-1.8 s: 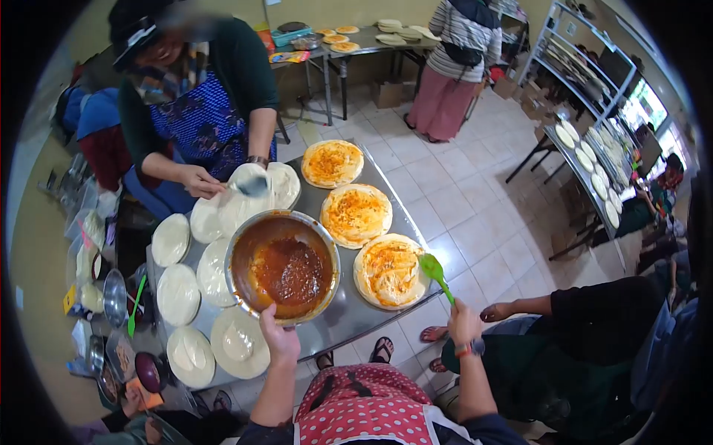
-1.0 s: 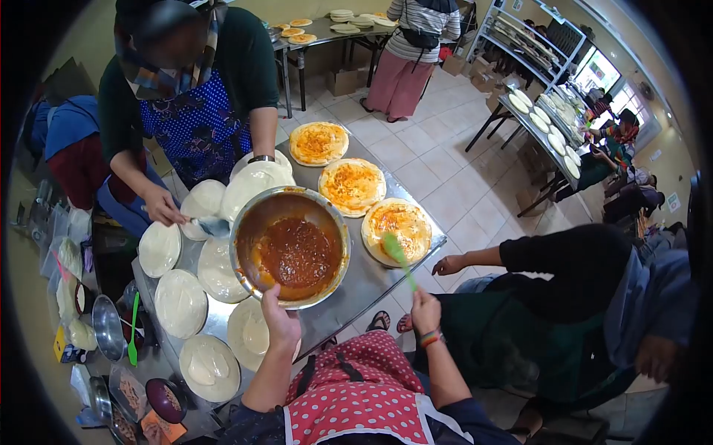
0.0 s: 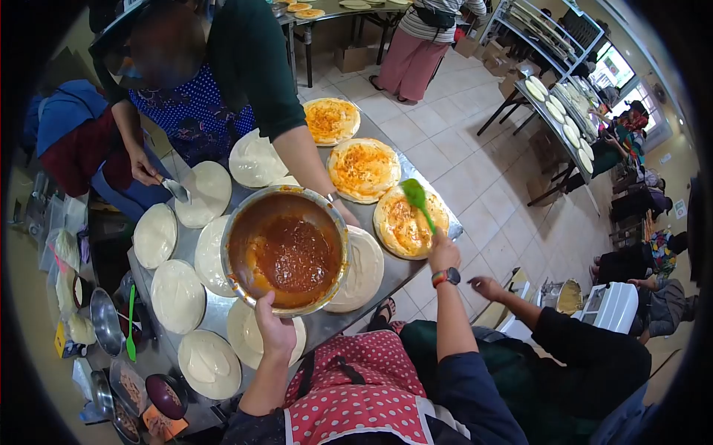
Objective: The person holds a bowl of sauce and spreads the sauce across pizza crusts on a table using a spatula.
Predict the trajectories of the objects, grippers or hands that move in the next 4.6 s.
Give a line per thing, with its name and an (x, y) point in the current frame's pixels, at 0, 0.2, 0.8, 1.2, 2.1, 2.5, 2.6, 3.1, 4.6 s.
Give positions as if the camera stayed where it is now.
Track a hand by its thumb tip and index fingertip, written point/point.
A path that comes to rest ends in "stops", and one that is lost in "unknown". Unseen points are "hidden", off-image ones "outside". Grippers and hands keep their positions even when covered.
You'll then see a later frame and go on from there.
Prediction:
steel bowl of red sauce: (285, 250) (282, 249) (292, 245) (276, 253) (319, 241) (337, 242) (338, 242) (240, 257) (226, 257)
green spatula: (422, 207) (456, 229) (465, 220) (423, 188) (353, 234) (378, 267) (381, 272) (351, 303) (361, 271)
left hand: (267, 292)/(273, 277) (265, 295)/(271, 278) (270, 289)/(277, 275) (259, 298)/(266, 283) (303, 281)/(287, 263) (317, 275)/(296, 253) (317, 275)/(303, 256) (237, 294)/(239, 283) (221, 298)/(226, 285)
right hand: (436, 241)/(438, 233) (461, 258)/(463, 253) (474, 241)/(471, 243) (448, 197)/(452, 198) (404, 257)/(404, 251) (409, 287)/(400, 301) (411, 293)/(401, 307) (382, 331)/(377, 320) (398, 297)/(393, 288)

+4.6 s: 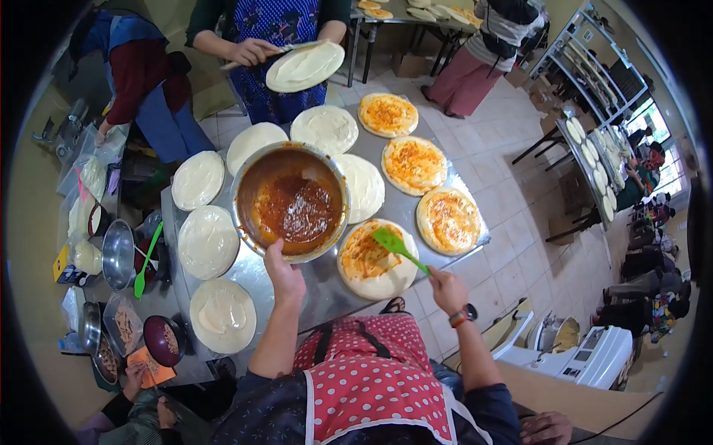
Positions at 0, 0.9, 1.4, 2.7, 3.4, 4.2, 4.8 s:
steel bowl of red sauce: (291, 202) (328, 187) (355, 275) (368, 215) (312, 226) (276, 311) (370, 284)
green spatula: (402, 250) (421, 237) (413, 257) (442, 255) (406, 259) (442, 262) (435, 256)
left hand: (276, 239)/(281, 229) (335, 225)/(322, 216) (381, 311)/(362, 300) (383, 258)/(367, 243) (312, 271)/(303, 254) (297, 344)/(288, 329) (390, 319)/(358, 319)
right hand: (431, 280)/(427, 272) (458, 240)/(452, 234) (448, 255)/(439, 250) (478, 258)/(469, 251) (438, 286)/(428, 273) (475, 276)/(469, 269) (477, 258)/(467, 249)

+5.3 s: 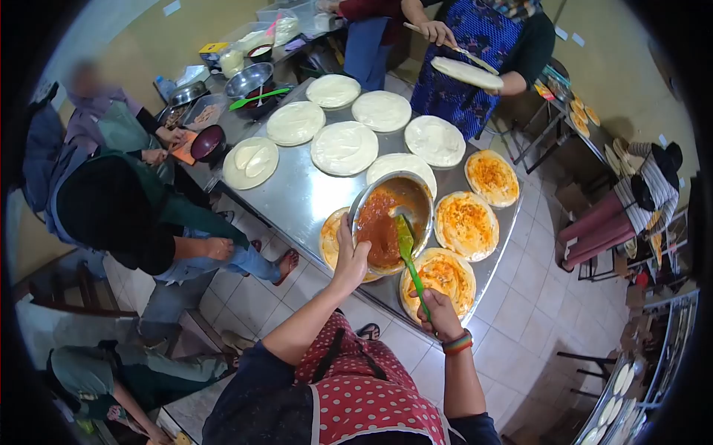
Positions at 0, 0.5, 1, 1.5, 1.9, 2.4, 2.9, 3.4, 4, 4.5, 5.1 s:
steel bowl of red sauce: (391, 221) (395, 192) (301, 147) (284, 139) (278, 153) (330, 189) (447, 227) (422, 220) (320, 171) (275, 173) (264, 208)
green spatula: (410, 263) (426, 233) (376, 192) (380, 182) (380, 185) (468, 194) (532, 229) (479, 249) (410, 204) (414, 191) (394, 202)
left hand: (364, 242)/(345, 217) (366, 207)/(365, 195) (278, 164)/(284, 161) (261, 156)/(271, 155) (259, 172)/(267, 170) (313, 213)/(319, 207) (421, 247)/(421, 236) (388, 232)/(393, 224) (295, 187)/(300, 181) (249, 191)/(259, 188) (246, 236)/(253, 230)
right hand: (426, 290)/(416, 293) (438, 264)/(420, 268) (385, 223)/(389, 215) (390, 206)/(394, 197) (397, 209)/(398, 199) (469, 232)/(454, 232) (522, 259)/(507, 256) (480, 288)/(473, 286) (408, 234)/(404, 236) (408, 225)/(414, 219) (420, 225)/(418, 215)

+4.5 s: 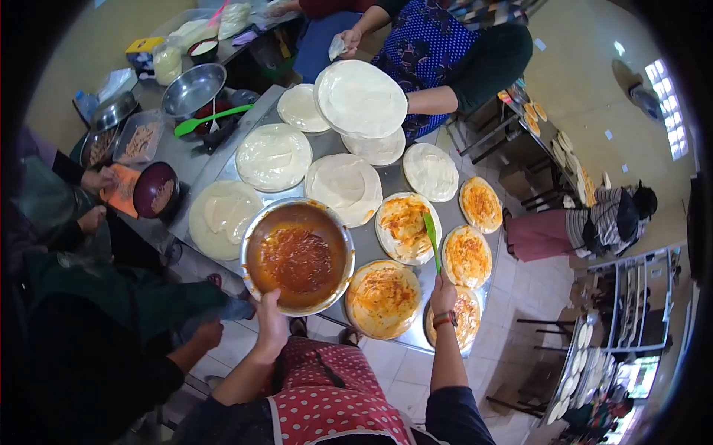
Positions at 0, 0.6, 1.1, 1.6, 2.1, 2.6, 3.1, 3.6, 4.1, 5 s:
steel bowl of red sauce: (297, 257) (300, 306) (341, 332) (363, 321) (368, 290) (378, 289) (360, 308) (353, 329) (370, 308) (330, 262)
green spatula: (433, 243) (414, 254) (430, 226) (455, 226) (450, 240) (439, 273) (465, 245) (454, 223) (425, 302) (382, 303)
left hand: (274, 291)/(278, 277) (295, 347)/(291, 331) (345, 373)/(335, 357) (361, 362)/(352, 346) (362, 335)/(355, 318) (371, 334)/(363, 315) (358, 351)/(348, 335) (353, 370)/(345, 353) (358, 345)/(348, 328) (303, 293)/(287, 268)
right hand: (434, 279)/(436, 270) (443, 276)/(439, 266) (451, 250)/(447, 242) (469, 247)/(466, 243) (465, 266)/(463, 258) (463, 293)/(460, 283) (480, 269)/(476, 260) (469, 249)/(468, 239) (461, 318)/(456, 307) (405, 332)/(389, 341)

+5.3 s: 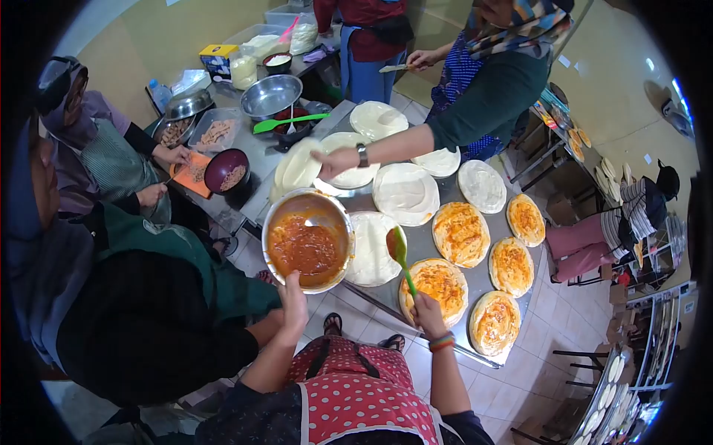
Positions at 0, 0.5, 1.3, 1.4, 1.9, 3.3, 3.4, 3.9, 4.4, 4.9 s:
steel bowl of red sauce: (309, 240) (312, 248) (342, 239) (323, 237) (284, 219) (298, 271) (301, 287) (323, 334) (316, 291) (292, 294)
green spatula: (404, 265) (367, 258) (422, 258) (407, 251) (370, 252) (385, 257) (383, 264) (393, 279) (431, 265) (382, 291)
left hand: (296, 271)/(296, 261) (298, 280)/(284, 264) (336, 268)/(328, 255) (318, 268)/(312, 259) (276, 253)/(276, 248) (295, 312)/(296, 300) (305, 325)/(302, 312) (331, 366)/(326, 353) (318, 326)/(314, 311) (280, 325)/(283, 312)
right hand: (414, 297)/(411, 292) (397, 293)/(394, 278) (439, 282)/(426, 283) (422, 282)/(417, 274) (390, 284)/(389, 270) (414, 279)/(409, 267) (410, 286)/(405, 274) (428, 291)/(421, 279) (450, 295)/(444, 280) (422, 308)/(411, 295)

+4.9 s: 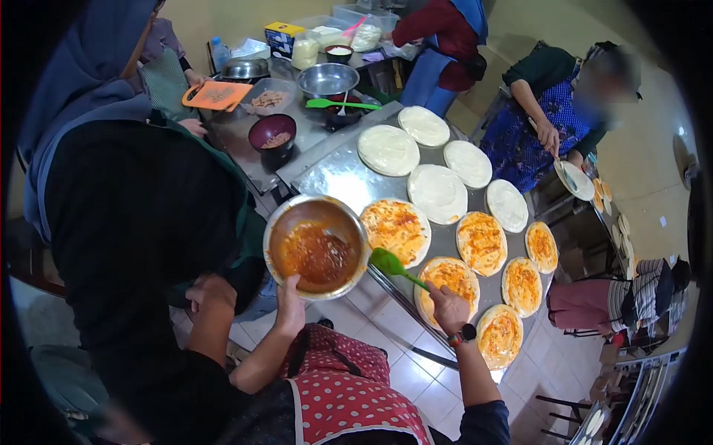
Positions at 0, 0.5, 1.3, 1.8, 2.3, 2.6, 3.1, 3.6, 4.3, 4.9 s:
steel bowl of red sauce: (316, 247) (315, 258) (322, 228) (327, 213) (413, 212) (459, 211) (433, 178) (371, 145) (363, 148) (372, 164)
green spatula: (402, 271) (425, 221) (431, 265) (388, 282) (433, 235) (470, 251) (496, 223) (439, 196) (425, 199) (469, 235)
left hand: (296, 275)/(300, 266) (291, 285)/(297, 278) (301, 256)/(305, 248) (306, 242)/(312, 235) (389, 231)/(379, 216) (440, 225)/(427, 211) (418, 195)/(411, 190) (358, 162)/(353, 162) (350, 165)/(347, 167) (365, 187)/(359, 183)
right hand: (438, 297)/(430, 281) (431, 252)/(430, 241) (436, 294)/(439, 288) (401, 317)/(405, 304) (448, 277)/(451, 266) (478, 277)/(465, 281) (505, 244)/(490, 247) (451, 223)/(451, 218) (443, 225)/(443, 216) (485, 259)/(483, 248)

